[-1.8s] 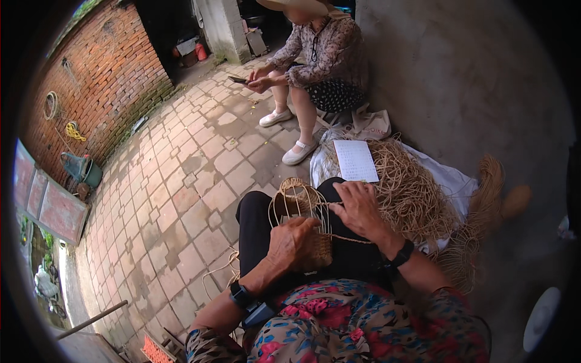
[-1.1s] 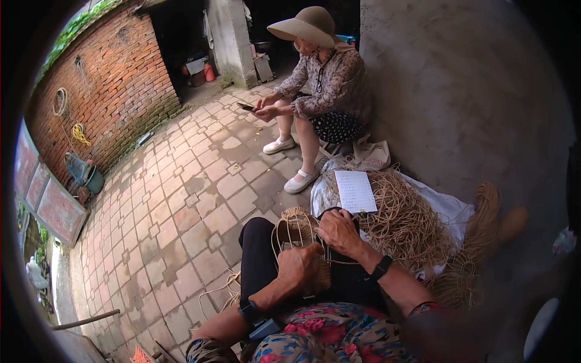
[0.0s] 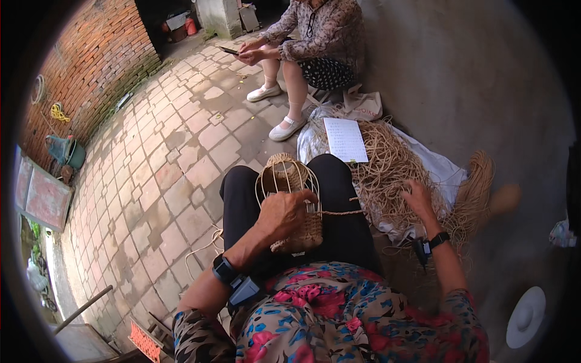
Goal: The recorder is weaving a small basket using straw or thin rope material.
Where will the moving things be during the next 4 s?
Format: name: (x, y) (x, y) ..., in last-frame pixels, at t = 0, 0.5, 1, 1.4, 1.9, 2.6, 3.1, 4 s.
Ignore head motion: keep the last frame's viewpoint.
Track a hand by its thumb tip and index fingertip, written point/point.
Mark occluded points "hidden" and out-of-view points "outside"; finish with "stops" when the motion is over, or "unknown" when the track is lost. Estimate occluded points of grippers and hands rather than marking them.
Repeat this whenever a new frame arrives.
small woven straw basket: (289, 202) (281, 203) (273, 202) (265, 205) (268, 200) (291, 205) stops
long twisted straw strand: hidden hidden hidden hidden (382, 188) (490, 96) (351, 172) (277, 124)
left hand: (301, 206)/(311, 201) (314, 220)/(311, 215) (324, 230)/(329, 224) (315, 237)/(326, 231) (320, 236)/(327, 231) (309, 205)/(317, 181) (329, 183)/(332, 193) (85, 184)/(91, 175)
right hand: (403, 194)/(407, 181) (359, 211)/(357, 220) (410, 248)/(412, 248) (374, 197)/(372, 199) (381, 184)/(382, 190) (521, 100)/(489, 96) (371, 181)/(359, 166) (472, 126)/(467, 126)

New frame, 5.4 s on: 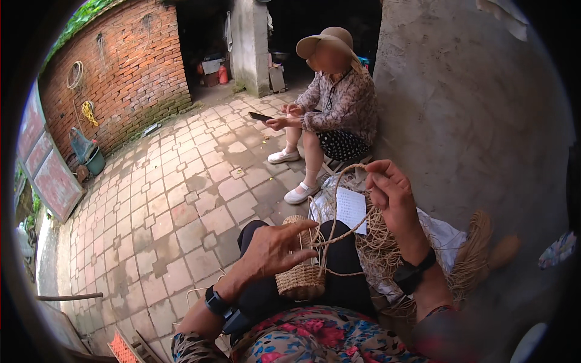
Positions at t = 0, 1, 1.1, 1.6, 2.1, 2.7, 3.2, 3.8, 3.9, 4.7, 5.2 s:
long twisted straw strand: (354, 229) (356, 196) (328, 192) (316, 268) (331, 251) (312, 251) (302, 245) (328, 235) (328, 235) (312, 255) (294, 251)
left hand: (307, 250)/(307, 235) (251, 221)/(251, 224) (275, 231)/(277, 233) (302, 272)/(299, 270) (282, 255)/(281, 256) (293, 245)/(297, 237) (290, 246)/(296, 232) (296, 248)/(306, 248) (299, 248)/(309, 248) (300, 258)/(311, 248) (278, 247)/(279, 240)
right hand: (382, 170)/(373, 165) (458, 178)/(461, 174) (429, 185)/(433, 173) (336, 268)/(333, 262) (340, 261)/(342, 261) (321, 258)/(320, 255) (303, 250)/(303, 245) (341, 244)/(340, 247) (344, 244)/(343, 247) (319, 258)/(320, 255) (301, 257)/(298, 252)

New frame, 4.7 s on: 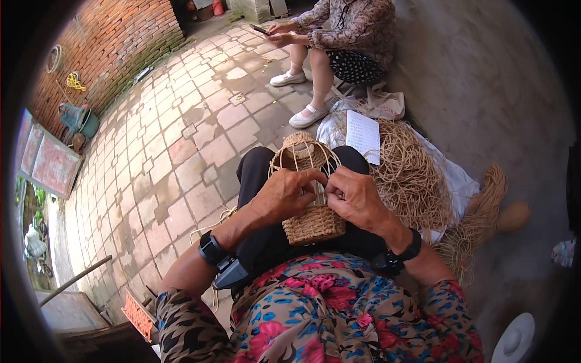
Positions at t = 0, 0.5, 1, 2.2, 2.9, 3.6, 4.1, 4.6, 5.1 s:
long twisted straw strand: (324, 191) (302, 186) (310, 164) (314, 195) (306, 187) (300, 196) (303, 191) (310, 195) (309, 198)
left hand: (310, 195)/(323, 182) (282, 181)/(283, 171) (296, 184)/(301, 176) (272, 203)/(278, 190) (289, 198)/(297, 183) (286, 184)/(298, 165) (297, 195)/(306, 187) (298, 197)/(305, 198) (304, 193)/(305, 198)
right hand: (332, 195)/(334, 191) (312, 193)/(308, 187) (314, 179)/(312, 172) (325, 166)/(323, 157) (321, 192)/(320, 189) (311, 195)/(305, 192) (315, 197)/(307, 191) (320, 197)/(321, 190) (326, 204)/(319, 199)

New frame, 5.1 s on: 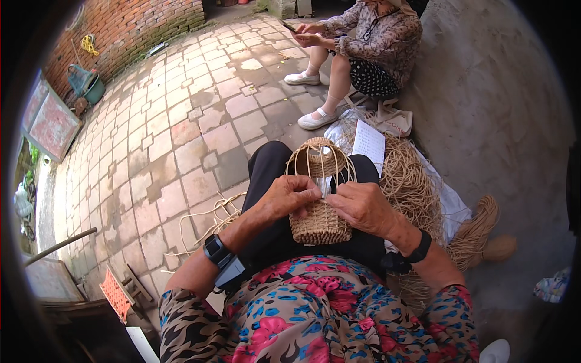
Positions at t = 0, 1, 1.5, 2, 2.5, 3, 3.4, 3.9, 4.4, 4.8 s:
small woven straw basket: (320, 192) (325, 191) (324, 191) (324, 194) (324, 198) (324, 196) (325, 173) stops
twisted straw weaving strand: (374, 234) (374, 234) (374, 234) (374, 234) (374, 234) (374, 234) (374, 234) (374, 234) (363, 241) (354, 246)
long twisted straw strand: (322, 199) (328, 206) (331, 209) (350, 211) (356, 231) (369, 226) (369, 210) (335, 204) (332, 203) (366, 217)
left hand: (318, 193)/(317, 199) (311, 205)/(308, 207) (315, 205)/(306, 210) (292, 214)/(289, 222) (293, 220)/(288, 226) (291, 216)/(288, 226) (283, 189)/(279, 200) (299, 185)/(306, 180) (320, 201)/(330, 195) (318, 198)/(325, 195)
right hand: (338, 208)/(333, 202) (352, 211)/(350, 204) (352, 214)/(350, 210) (366, 217)/(363, 213) (365, 232)/(368, 235) (370, 197)/(368, 190) (369, 174)/(362, 170) (333, 174)/(347, 160) (343, 210)/(346, 202) (338, 231)/(337, 234)

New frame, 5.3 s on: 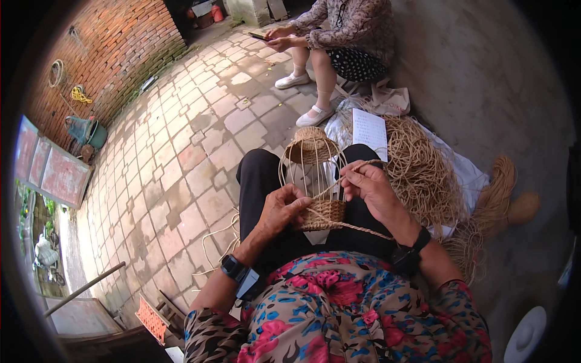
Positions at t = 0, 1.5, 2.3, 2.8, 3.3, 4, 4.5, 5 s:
twisted straw weaving strand: (363, 230) (358, 221) (354, 216) (365, 220) (371, 214) (365, 222) (371, 220) (373, 223)
long twisted straw strand: (340, 181) (323, 181) (346, 144) (342, 140) (355, 164) (335, 155) (368, 165) (387, 171)
left hand: (309, 199)/(302, 203) (310, 197)/(310, 192) (320, 198)/(326, 188) (326, 194)/(331, 187) (326, 192)/(331, 188) (325, 193)/(330, 189) (326, 192)/(331, 188) (325, 195)/(335, 177)
right hand: (350, 170)/(342, 174) (326, 158)/(327, 156) (336, 186)/(339, 182) (346, 176)/(352, 166) (367, 172)/(371, 157) (351, 163)/(356, 156) (410, 177)/(413, 164) (425, 186)/(427, 186)

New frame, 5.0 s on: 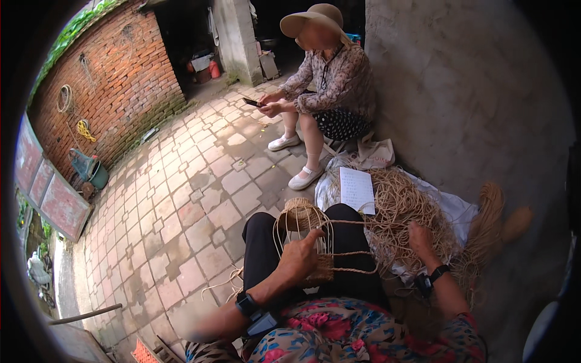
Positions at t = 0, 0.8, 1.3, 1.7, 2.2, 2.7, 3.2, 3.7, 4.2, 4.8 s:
twisted straw weaving strand: (354, 270) (341, 282) (344, 283) (332, 281) (341, 288) (334, 283) (334, 293) (336, 291) (334, 291) (320, 292)
long twisted straw strand: (372, 223) (339, 235) (334, 203) (322, 204) (349, 226) (333, 198) (353, 239) (337, 227) (328, 233) (332, 236)
left hand: (313, 251)/(321, 235) (296, 252)/(298, 252) (306, 252)/(300, 255) (306, 252)/(299, 255) (306, 247)/(309, 240) (302, 247)/(304, 241) (303, 261)/(304, 256) (319, 247)/(326, 236) (320, 246)/(324, 237) (293, 250)/(293, 246)
right hand: (409, 231)/(411, 231) (347, 237)/(338, 236) (312, 221)/(311, 221) (307, 233)/(309, 222) (352, 235)/(352, 238) (319, 218)/(322, 215) (366, 245)/(366, 237) (341, 230)/(342, 226) (325, 233)/(332, 232) (353, 237)/(350, 229)

